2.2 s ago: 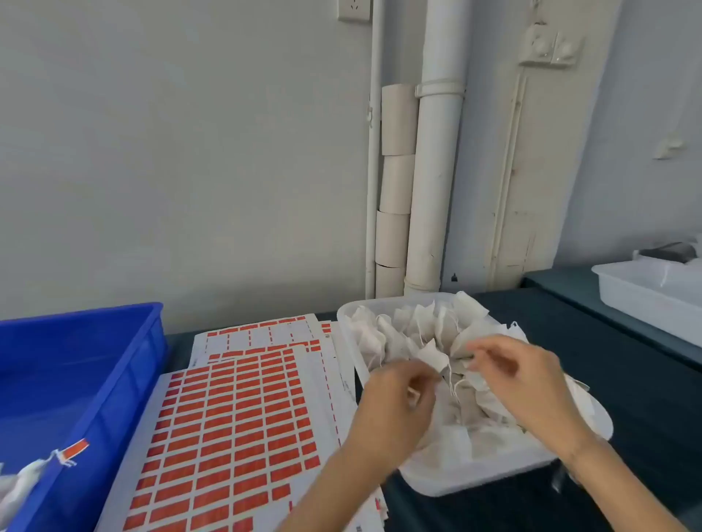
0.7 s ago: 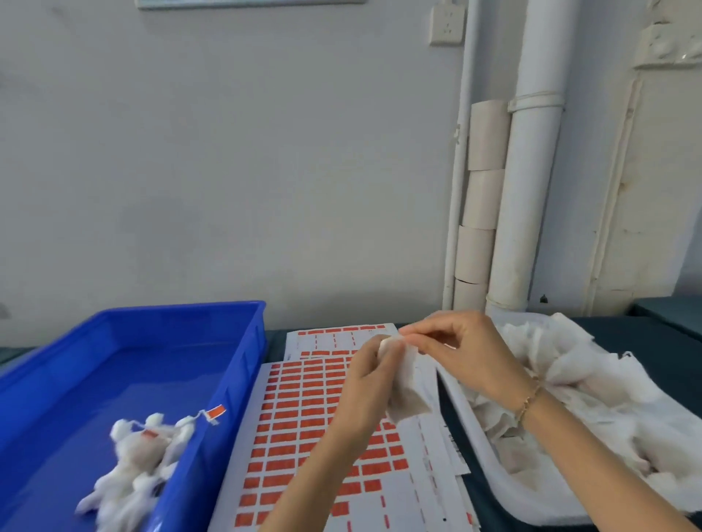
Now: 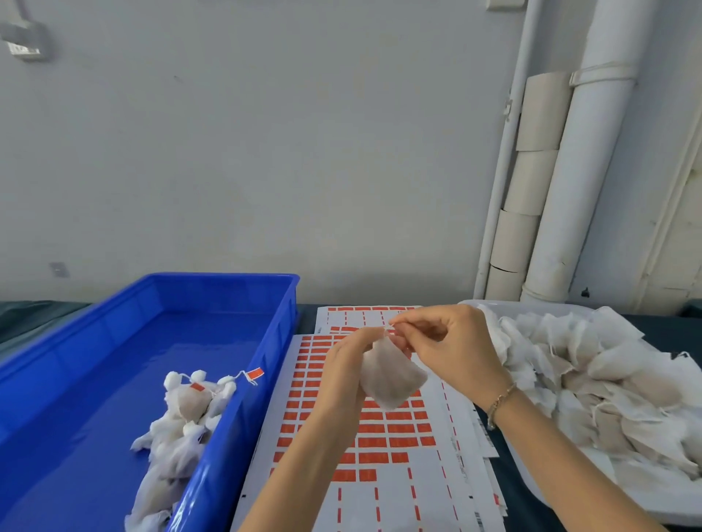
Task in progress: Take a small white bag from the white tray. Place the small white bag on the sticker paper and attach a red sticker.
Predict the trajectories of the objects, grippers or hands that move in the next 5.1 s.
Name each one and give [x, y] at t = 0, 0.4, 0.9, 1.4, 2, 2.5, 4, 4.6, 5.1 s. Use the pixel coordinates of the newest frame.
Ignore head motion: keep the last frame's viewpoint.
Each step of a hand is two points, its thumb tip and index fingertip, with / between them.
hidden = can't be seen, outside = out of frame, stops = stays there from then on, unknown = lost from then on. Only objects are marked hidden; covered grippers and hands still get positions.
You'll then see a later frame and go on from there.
small white drawstring bag: [389, 373] [388, 396] [389, 399] [372, 376] [381, 372] [385, 384] [386, 395] [395, 398] [384, 398]
left hand: [387, 326]/[375, 333] [385, 351]/[382, 349] [378, 348]/[385, 362] [377, 351]/[393, 340] [386, 353]/[401, 351] [382, 358]/[388, 358] [392, 367]/[387, 362] [403, 374]/[403, 361] [386, 372]/[392, 362]
right hand: [396, 326]/[391, 317] [400, 323]/[398, 315] [411, 307]/[411, 302] [420, 356]/[418, 345] [403, 364]/[397, 369] [391, 361]/[396, 354] [399, 397]/[400, 373] [416, 389]/[417, 373] [405, 378]/[404, 369]

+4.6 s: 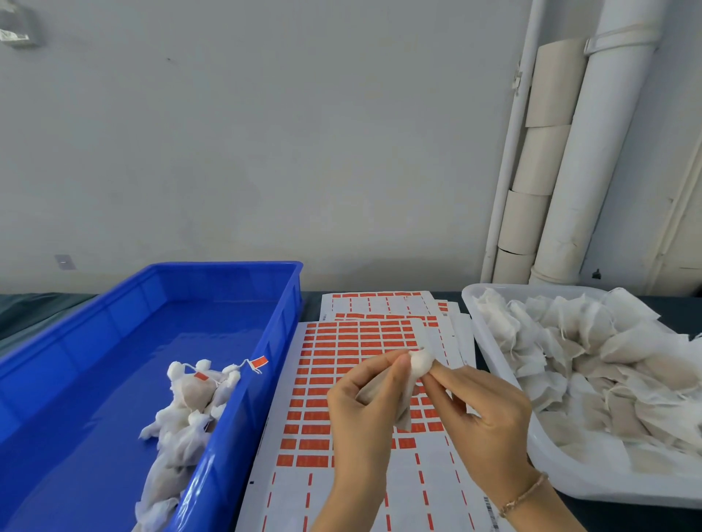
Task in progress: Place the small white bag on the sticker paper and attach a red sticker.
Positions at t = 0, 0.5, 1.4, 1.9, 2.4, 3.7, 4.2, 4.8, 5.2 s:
small white drawstring bag: [401, 386] [390, 386] [382, 392] [359, 411] [336, 474] [347, 501] stops
left hand: [410, 361]/[409, 348] [392, 359]/[397, 349] [361, 342]/[379, 344] [362, 360]/[368, 375] [339, 437]/[344, 453] [347, 452]/[351, 462] [348, 454]/[351, 463] stops
right hand: [423, 376]/[424, 359] [412, 365]/[410, 356] [394, 319]/[394, 320] [384, 342]/[383, 336] [385, 453]/[382, 441] [359, 459]/[358, 440] [360, 466]/[357, 446] stops

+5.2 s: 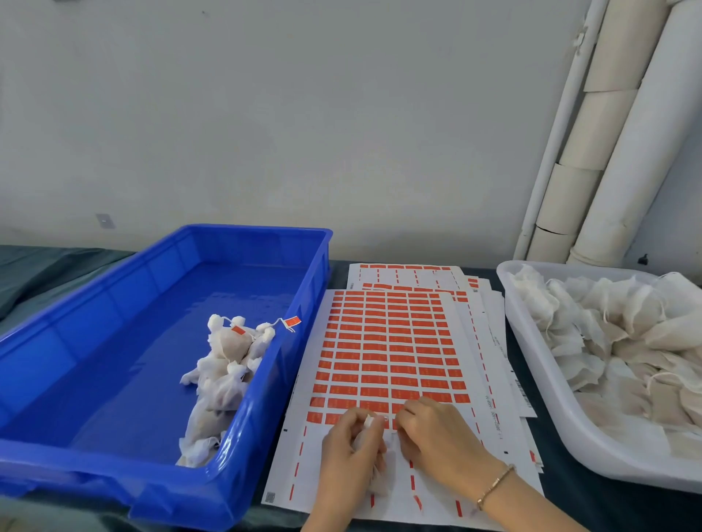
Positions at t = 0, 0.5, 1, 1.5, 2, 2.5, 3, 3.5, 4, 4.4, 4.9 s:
small white drawstring bag: [375, 455] [383, 425] [382, 423] [380, 421] [378, 419] [370, 448] [340, 422] [341, 422] [341, 415] [338, 416] [352, 402]
red sticker: [399, 423] [399, 423] [399, 423] [399, 423] [399, 423] [399, 423] [399, 423] [399, 423] [389, 417] [392, 386] [436, 343]
left hand: [381, 414]/[380, 418] [400, 418]/[397, 408] [403, 418]/[404, 405] [405, 421]/[404, 410] [399, 418]/[398, 408] [399, 440]/[398, 434] [354, 398]/[358, 407] [356, 400]/[360, 409] [347, 400]/[355, 406] [351, 399]/[356, 400] [395, 382]/[394, 374]
right hand: [385, 428]/[379, 404] [391, 416]/[387, 407] [414, 435]/[412, 422] [416, 437]/[412, 429] [411, 439]/[407, 428] [404, 424]/[401, 413] [388, 418]/[387, 407] [387, 430]/[380, 402] [381, 407]/[377, 392] [396, 380]/[392, 373] [444, 333]/[440, 317]

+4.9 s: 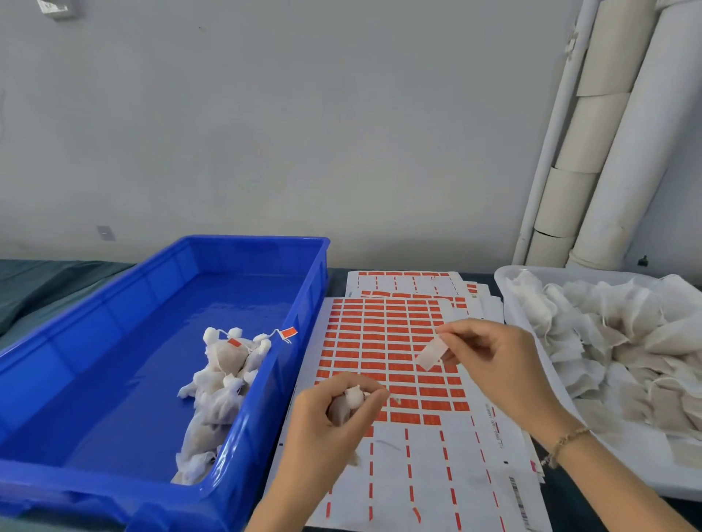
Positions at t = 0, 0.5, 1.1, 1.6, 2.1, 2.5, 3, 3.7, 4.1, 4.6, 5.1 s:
small white drawstring bag: [347, 415] [358, 421] [366, 423] [383, 419] [362, 420] [358, 419] [361, 427] [356, 429] [357, 430] [363, 439] [365, 441]
red sticker: [431, 353] [414, 367] [409, 385] [406, 391] [408, 388] [413, 388] [412, 388] [401, 377] [402, 379] [410, 381] [412, 382]
left hand: [390, 394]/[388, 386] [420, 382]/[419, 376] [412, 369]/[411, 371] [447, 393]/[442, 375] [416, 381]/[410, 357] [412, 382]/[410, 365] [412, 379]/[408, 369] [393, 366]/[388, 360] [396, 369]/[393, 369] [406, 379]/[410, 384] [406, 375]/[409, 392]
right hand: [439, 342]/[435, 326] [415, 348]/[406, 338] [416, 359]/[401, 348] [405, 363]/[398, 351] [414, 362]/[407, 352] [418, 362]/[409, 352] [425, 348]/[405, 342] [422, 378]/[418, 372] [421, 363]/[414, 349] [416, 371]/[409, 360] [423, 386]/[411, 369]

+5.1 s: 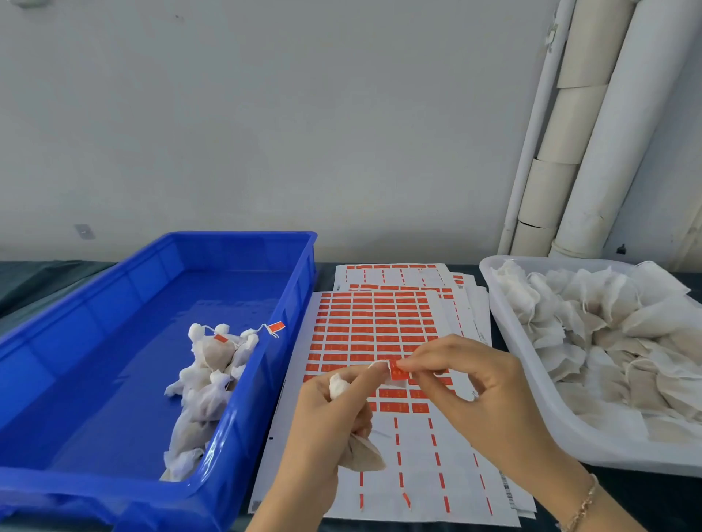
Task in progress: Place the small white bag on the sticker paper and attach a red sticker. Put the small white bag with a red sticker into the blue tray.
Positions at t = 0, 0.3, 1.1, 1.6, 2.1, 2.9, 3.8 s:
small white drawstring bag: [353, 430] [357, 431] [354, 425] [334, 422] [185, 410] [209, 386] hidden
red sticker: [398, 371] [397, 371] [394, 372] [392, 360] [216, 388] hidden hidden
left hand: [392, 364]/[395, 381] [389, 362]/[386, 391] [389, 365]/[390, 371] [349, 386]/[354, 364] [194, 377]/[196, 364] [231, 367]/[220, 372] [696, 385]/outside
right hand: [409, 374]/[397, 358] [406, 380]/[395, 359] [401, 367]/[394, 354] [400, 348]/[395, 338] [182, 395]/[191, 394] [221, 383]/[206, 361] outside

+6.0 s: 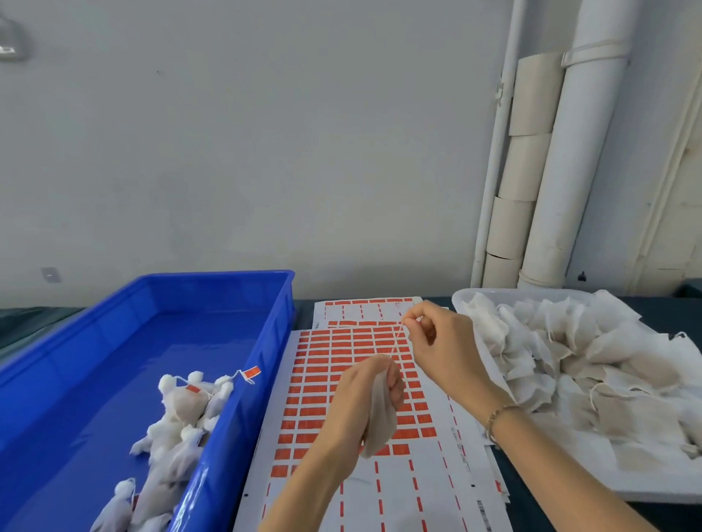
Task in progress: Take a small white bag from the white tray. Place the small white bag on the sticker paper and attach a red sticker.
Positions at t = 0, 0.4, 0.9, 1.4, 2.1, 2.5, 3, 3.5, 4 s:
small white drawstring bag: [380, 415] [379, 408] [367, 399] [378, 408] [374, 424] [368, 429] [376, 434] [380, 443] [382, 444]
left hand: [390, 366]/[392, 381] [391, 381]/[407, 390] [389, 396]/[375, 365] [382, 396]/[395, 380] [378, 394]/[383, 391] [370, 397]/[382, 395] [373, 403]/[390, 404] [381, 413]/[385, 412] [379, 414]/[386, 415]
right hand: [401, 317]/[404, 318] [409, 311]/[411, 313] [394, 407]/[398, 403] [378, 408]/[375, 415] [382, 394]/[381, 390] [382, 405]/[382, 406] [381, 419]/[383, 418] [388, 437]/[390, 412] [382, 431]/[387, 417]

